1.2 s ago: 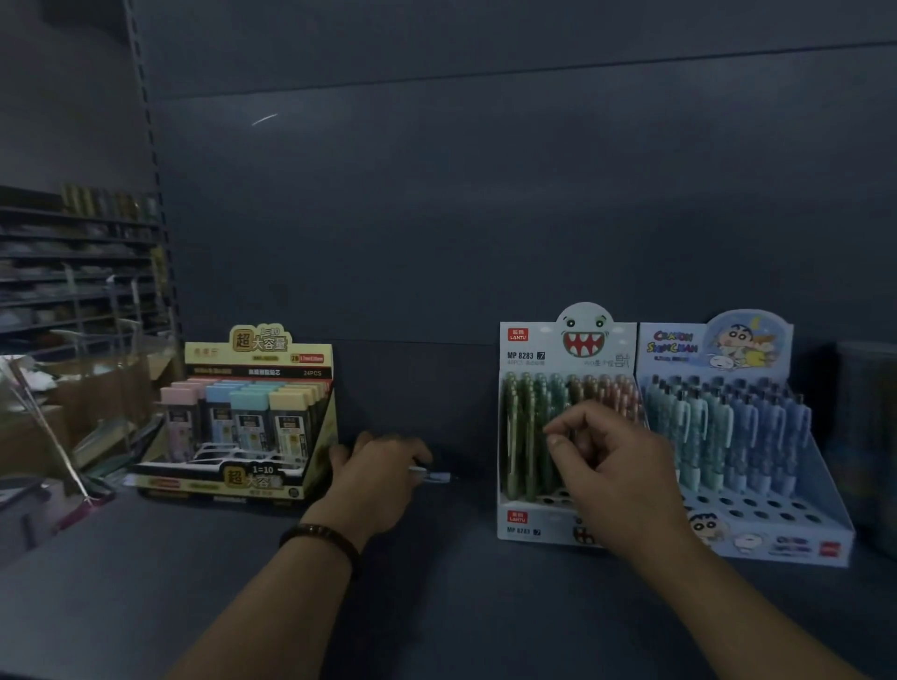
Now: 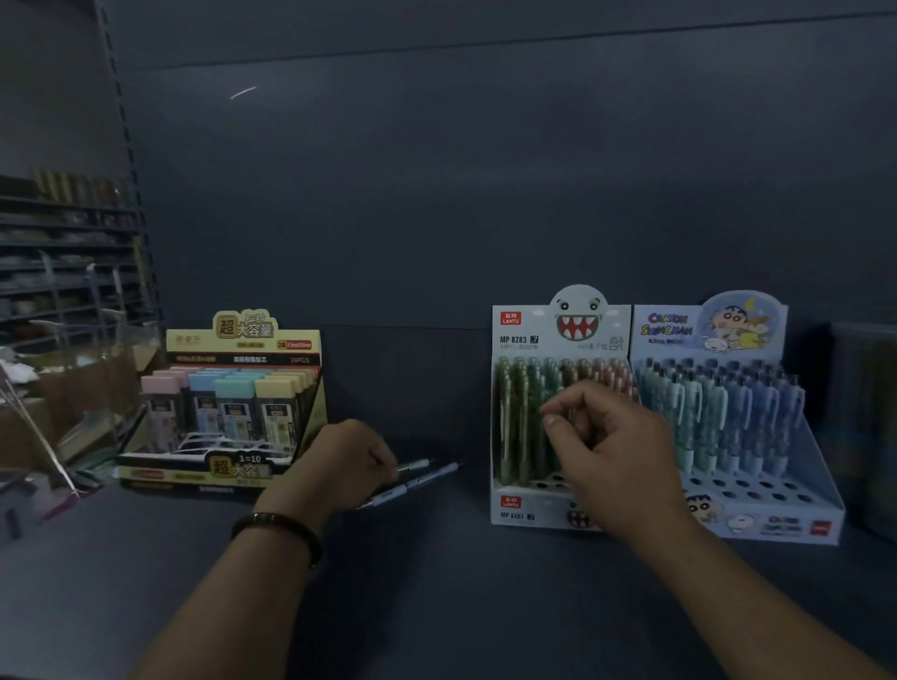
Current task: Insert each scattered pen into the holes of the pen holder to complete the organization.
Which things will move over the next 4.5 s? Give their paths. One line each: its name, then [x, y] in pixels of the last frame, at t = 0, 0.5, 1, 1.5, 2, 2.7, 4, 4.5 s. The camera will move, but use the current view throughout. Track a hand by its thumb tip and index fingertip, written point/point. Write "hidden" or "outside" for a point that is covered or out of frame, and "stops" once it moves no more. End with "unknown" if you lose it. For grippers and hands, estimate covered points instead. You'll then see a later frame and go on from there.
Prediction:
light teal pen: [390, 472] [506, 410] [698, 388] [713, 405] [694, 422] hidden hidden hidden
light blue pen: [408, 487] [408, 487] [408, 487] [408, 487] [408, 487] hidden [480, 419] [531, 427]
left hand: [387, 469]/[393, 480] [496, 407]/[509, 412] [678, 420]/[693, 411] [682, 491]/[680, 479] [690, 503]/[693, 498] [545, 341]/[548, 339] [462, 429]/[473, 430] [508, 441]/[511, 436]
right hand: [548, 417]/[545, 425] [538, 399]/[539, 385] [728, 335]/[726, 343] [740, 350]/[738, 338] [699, 383]/[697, 361] [689, 411]/[683, 363] [541, 432]/[544, 407] [551, 417]/[552, 396]

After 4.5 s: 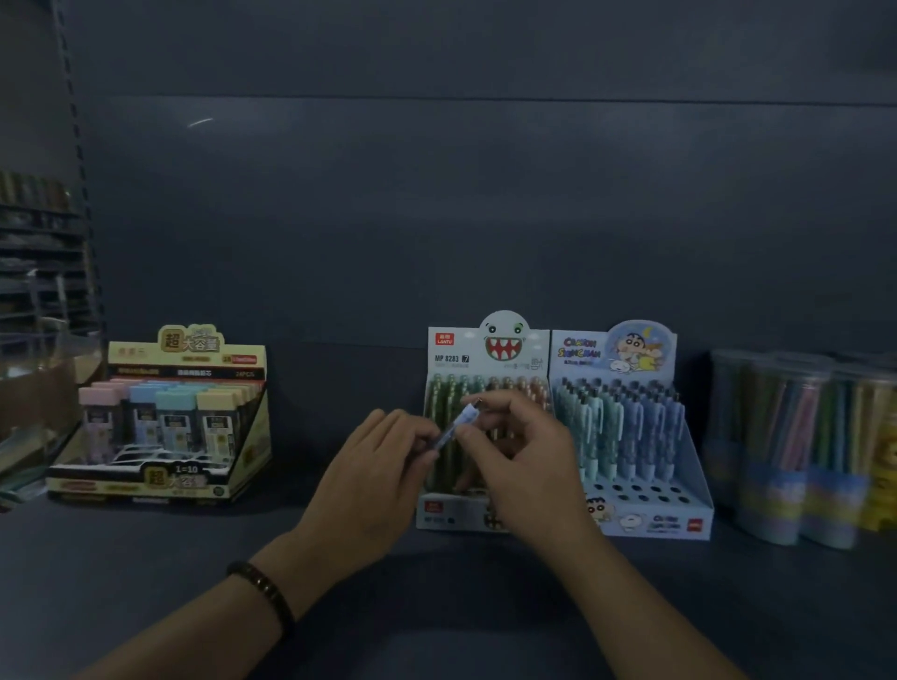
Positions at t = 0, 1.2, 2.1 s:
light blue pen: [444, 436] [675, 422] [648, 448]
left hand: [429, 450]/[433, 445] [628, 528]/[642, 475] [607, 517]/[622, 505]
right hand: [466, 427]/[465, 409] [684, 390]/[690, 356] [648, 427]/[653, 385]

